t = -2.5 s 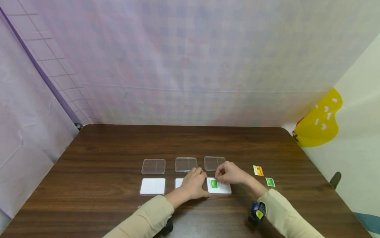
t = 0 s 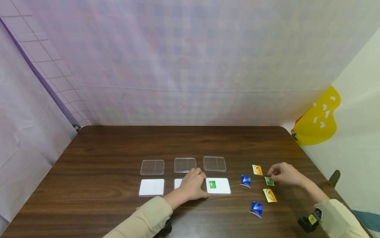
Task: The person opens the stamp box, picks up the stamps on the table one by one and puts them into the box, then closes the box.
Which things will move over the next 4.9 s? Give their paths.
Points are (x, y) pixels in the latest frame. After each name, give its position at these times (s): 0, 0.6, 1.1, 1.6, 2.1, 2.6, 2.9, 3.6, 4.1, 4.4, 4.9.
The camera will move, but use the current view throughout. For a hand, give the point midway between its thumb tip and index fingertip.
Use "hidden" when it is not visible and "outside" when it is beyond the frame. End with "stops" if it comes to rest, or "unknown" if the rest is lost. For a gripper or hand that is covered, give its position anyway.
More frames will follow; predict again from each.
green stamp: (270, 181) (269, 181) (270, 181) (270, 181) (269, 182) (269, 179) (266, 177) (250, 174) (233, 177) (226, 181) (222, 184)
right hand: (272, 177) (274, 178) (274, 178) (274, 179) (275, 177) (273, 175) (271, 172) (256, 169) (240, 173) (233, 176) (230, 179)

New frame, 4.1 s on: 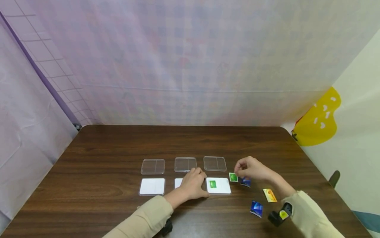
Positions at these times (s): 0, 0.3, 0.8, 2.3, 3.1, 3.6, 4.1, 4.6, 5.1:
green stamp: (233, 177) (226, 180) (223, 184) stops
left hand: (213, 185) (212, 184) (212, 184) (212, 183) (185, 184) stops
right hand: (240, 173) (233, 176) (230, 179) (234, 176) (249, 175) (250, 176) (250, 179) (252, 177) (253, 175)

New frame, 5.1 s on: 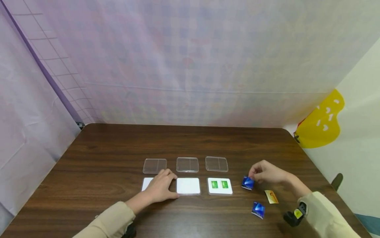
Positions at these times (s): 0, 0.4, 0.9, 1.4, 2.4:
blue stamp: (248, 183) (240, 179) (217, 176) (202, 181) hidden
right hand: (254, 176) (246, 172) (225, 169) (210, 174) unknown

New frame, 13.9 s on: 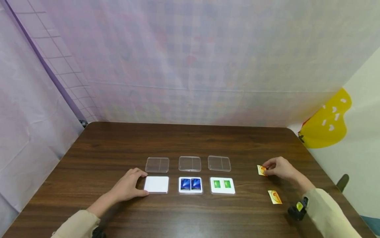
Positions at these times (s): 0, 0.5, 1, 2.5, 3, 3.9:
orange and yellow stamp: (262, 171) (262, 170) (263, 170) (252, 167) (230, 165) (181, 172)
right hand: (266, 170) (267, 170) (268, 168) (260, 161) (238, 159) (190, 166)

